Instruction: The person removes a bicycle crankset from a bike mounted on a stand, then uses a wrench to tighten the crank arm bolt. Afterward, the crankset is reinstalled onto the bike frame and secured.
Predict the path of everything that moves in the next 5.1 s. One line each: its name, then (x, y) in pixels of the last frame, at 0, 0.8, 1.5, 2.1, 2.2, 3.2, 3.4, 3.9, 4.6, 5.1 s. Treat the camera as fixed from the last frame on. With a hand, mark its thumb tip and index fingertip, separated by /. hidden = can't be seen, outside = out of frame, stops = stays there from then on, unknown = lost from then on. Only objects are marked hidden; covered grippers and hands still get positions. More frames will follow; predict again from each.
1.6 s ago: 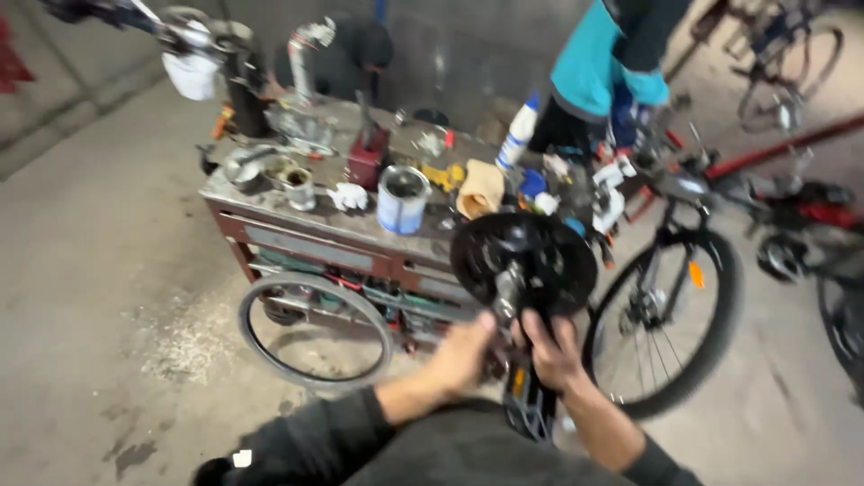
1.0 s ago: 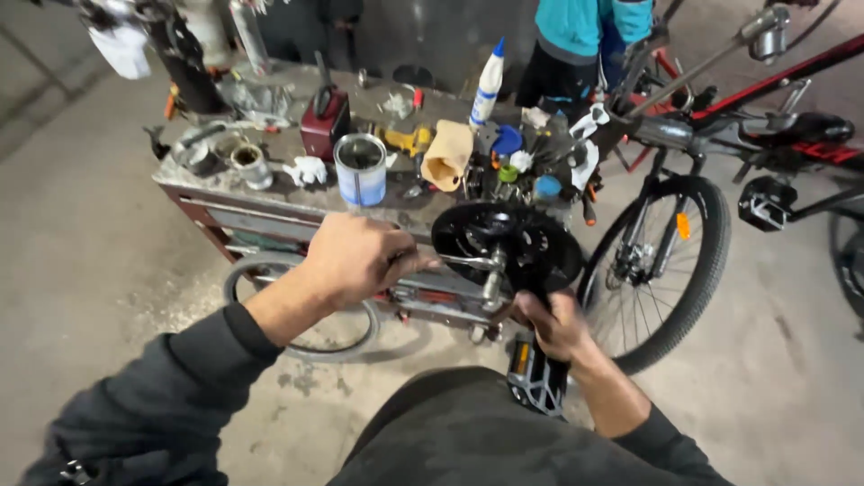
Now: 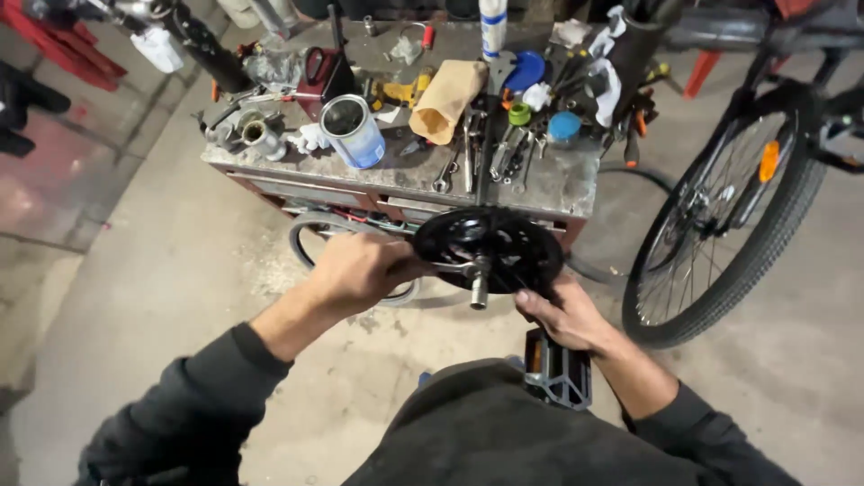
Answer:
black crankset with chainrings and pedal: (502, 267) (480, 245) (401, 272) (496, 247) (499, 240) (547, 224) (552, 219) (523, 227) (531, 172) (460, 181)
silver open-end wrench: (429, 267) (390, 273) (349, 273) (452, 267) (460, 247) (505, 255) (494, 263) (483, 224) (435, 175) (381, 149)
small metal crank puller: (481, 283) (459, 249) (366, 282) (468, 259) (473, 249) (528, 230) (532, 228) (498, 245) (514, 181) (465, 170)
left hand: (425, 273)/(408, 264) (403, 291)/(413, 296) (370, 264)/(365, 287) (466, 238)/(469, 265) (468, 240)/(468, 259) (515, 243)/(516, 264) (506, 261)/(506, 284) (476, 224)/(454, 215) (449, 185)/(453, 201) (383, 152)/(365, 146)
right hand: (520, 294)/(530, 317) (482, 282)/(479, 303) (410, 303)/(431, 271) (505, 272)/(515, 268) (513, 270)/(523, 272) (543, 255)/(541, 279) (551, 249)/(545, 279) (525, 261)/(531, 283) (519, 202)/(514, 230) (462, 200)/(476, 196)

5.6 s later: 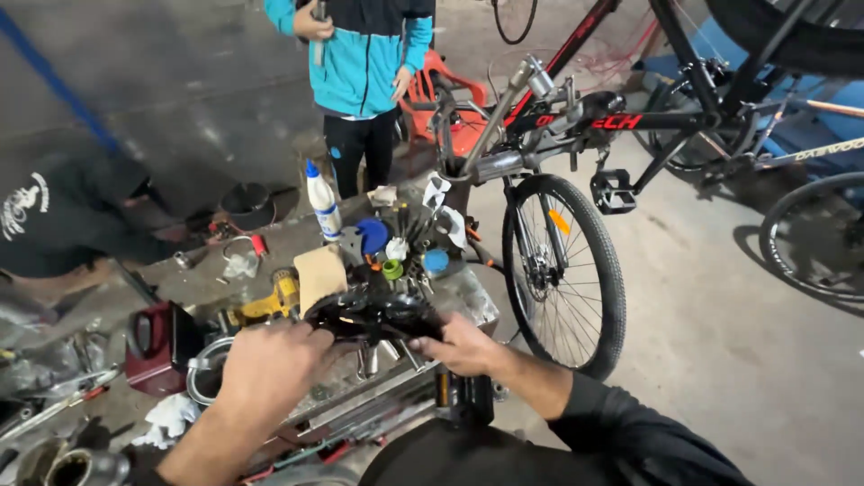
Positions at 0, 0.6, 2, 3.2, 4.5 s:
black crankset with chainrings and pedal: (391, 324) (447, 299) (465, 365) (532, 342) (500, 318)
silver open-end wrench: (337, 346) (434, 338) (437, 447) (527, 368) (483, 347)
small metal crank puller: (369, 354) (438, 308) (455, 387) (521, 377) (489, 340)
left hand: (330, 355)/(317, 355) (420, 325)/(447, 338) (454, 438)/(458, 460) (537, 376)/(513, 388) (497, 345)/(485, 361)
right hand: (419, 347)/(420, 349) (469, 328)/(458, 333) (479, 396)/(501, 435) (558, 366)/(563, 375) (524, 339)/(535, 349)

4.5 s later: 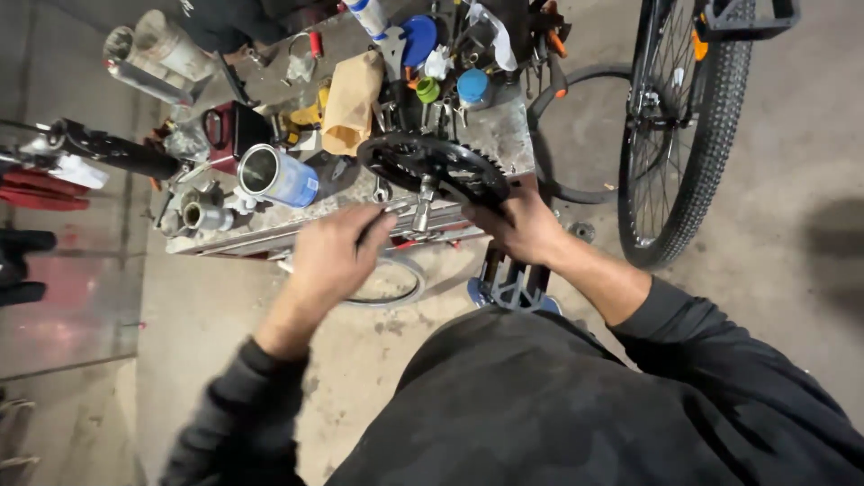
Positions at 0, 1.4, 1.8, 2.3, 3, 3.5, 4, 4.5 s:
black crankset with chainrings and pedal: (448, 182) (418, 92) (455, 122) (497, 126) (439, 128) (426, 113) (457, 111) (462, 104)
silver open-end wrench: (381, 216) (389, 153) (450, 201) (432, 226) (359, 244) (342, 275) (340, 245) (344, 236)
small metal crank puller: (424, 205) (371, 110) (436, 160) (457, 202) (373, 233) (357, 264) (353, 234) (363, 231)
left hand: (393, 218)/(384, 229) (410, 102)/(403, 102) (429, 123)/(443, 154) (448, 184)/(460, 215) (376, 239)/(379, 266) (357, 270)/(363, 292) (353, 238)/(361, 249) (357, 238)/(363, 241)
right hand: (466, 213)/(484, 226) (444, 128)/(452, 90) (485, 149)/(484, 126) (506, 155)/(509, 163) (453, 152)/(467, 174) (439, 127)/(454, 150) (473, 130)/(495, 139) (483, 127)/(504, 123)

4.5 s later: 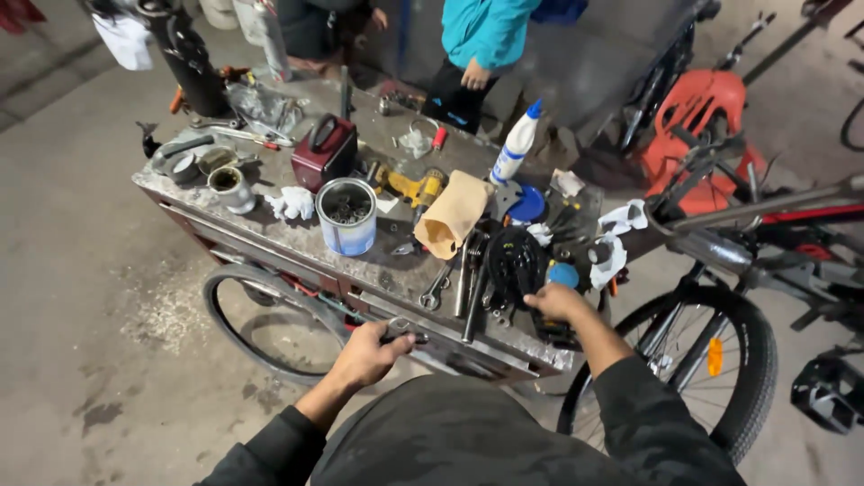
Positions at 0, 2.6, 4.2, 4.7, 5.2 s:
black crankset with chainrings and pedal: (521, 273) (528, 291) stops
silver open-end wrench: (393, 331) hidden hidden hidden outside
left hand: (409, 343)/(405, 347) (437, 459)/(439, 464) unknown
right hand: (524, 300)/(536, 307) (583, 482)/(552, 484) outside unknown

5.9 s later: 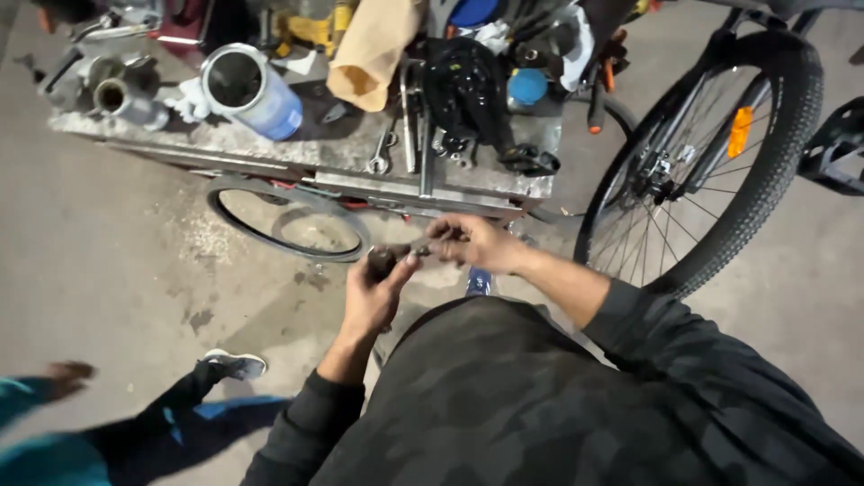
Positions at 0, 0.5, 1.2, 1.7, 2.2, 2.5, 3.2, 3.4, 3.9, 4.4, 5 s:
silver open-end wrench: (381, 267) (415, 189) (490, 169) (690, 232) (831, 185) outside outside outside outside outside outside
small metal crank puller: (421, 250) (473, 180) (540, 212) (768, 296) outside outside outside outside outside outside outside
black single crank arm with pedal: (837, 151) (837, 151) (837, 151) (837, 151) (837, 151) (837, 151) outside (858, 172) (851, 180) (851, 192) (850, 193)
left hand: (416, 263)/(408, 253) (446, 193)/(443, 188) (507, 198)/(506, 197) (717, 273)/(709, 256) outside/(856, 231) outside outside outside outside outside outside
right hand: (432, 257)/(430, 243) (458, 202)/(465, 178) (557, 227)/(556, 217) (745, 297)/(746, 282) (812, 315)/(827, 295) (793, 313)/(797, 294) outside outside outside outside outside

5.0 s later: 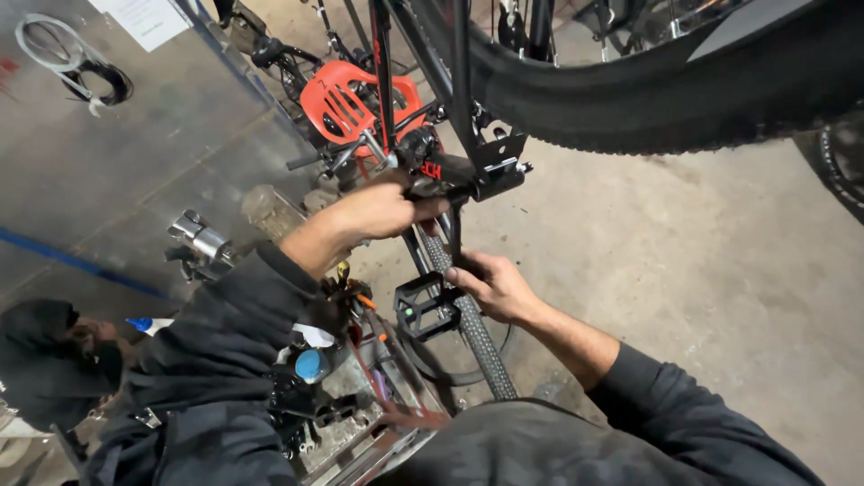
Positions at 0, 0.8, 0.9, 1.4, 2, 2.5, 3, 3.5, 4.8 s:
silver open-end wrench: (412, 196) (412, 196) (413, 195) (376, 244) (412, 211) (405, 195) (380, 191) (397, 237) (417, 170)
small metal crank puller: (432, 194) (442, 196) (445, 193) (445, 191) (452, 198) (447, 198) (419, 203) stops
black single crank arm with pedal: (452, 277) (430, 248) (426, 243) (434, 256) (444, 268) (445, 269) (450, 276) (464, 282) (464, 281)
left hand: (455, 208)/(447, 226) (454, 210)/(434, 224) (449, 207)/(431, 220) (444, 189)/(436, 203) (444, 213)/(422, 222) (443, 202)/(421, 228) (407, 185)/(405, 234) (414, 246)/(413, 239) (430, 203)/(425, 178)
right hand: (446, 274)/(449, 267) (434, 249)/(440, 246) (431, 237)/(437, 231) (436, 260)/(451, 255) (444, 275)/(455, 264) (446, 275)/(451, 261) (442, 266)/(445, 268) (451, 258)/(457, 281) (452, 273)/(455, 272)

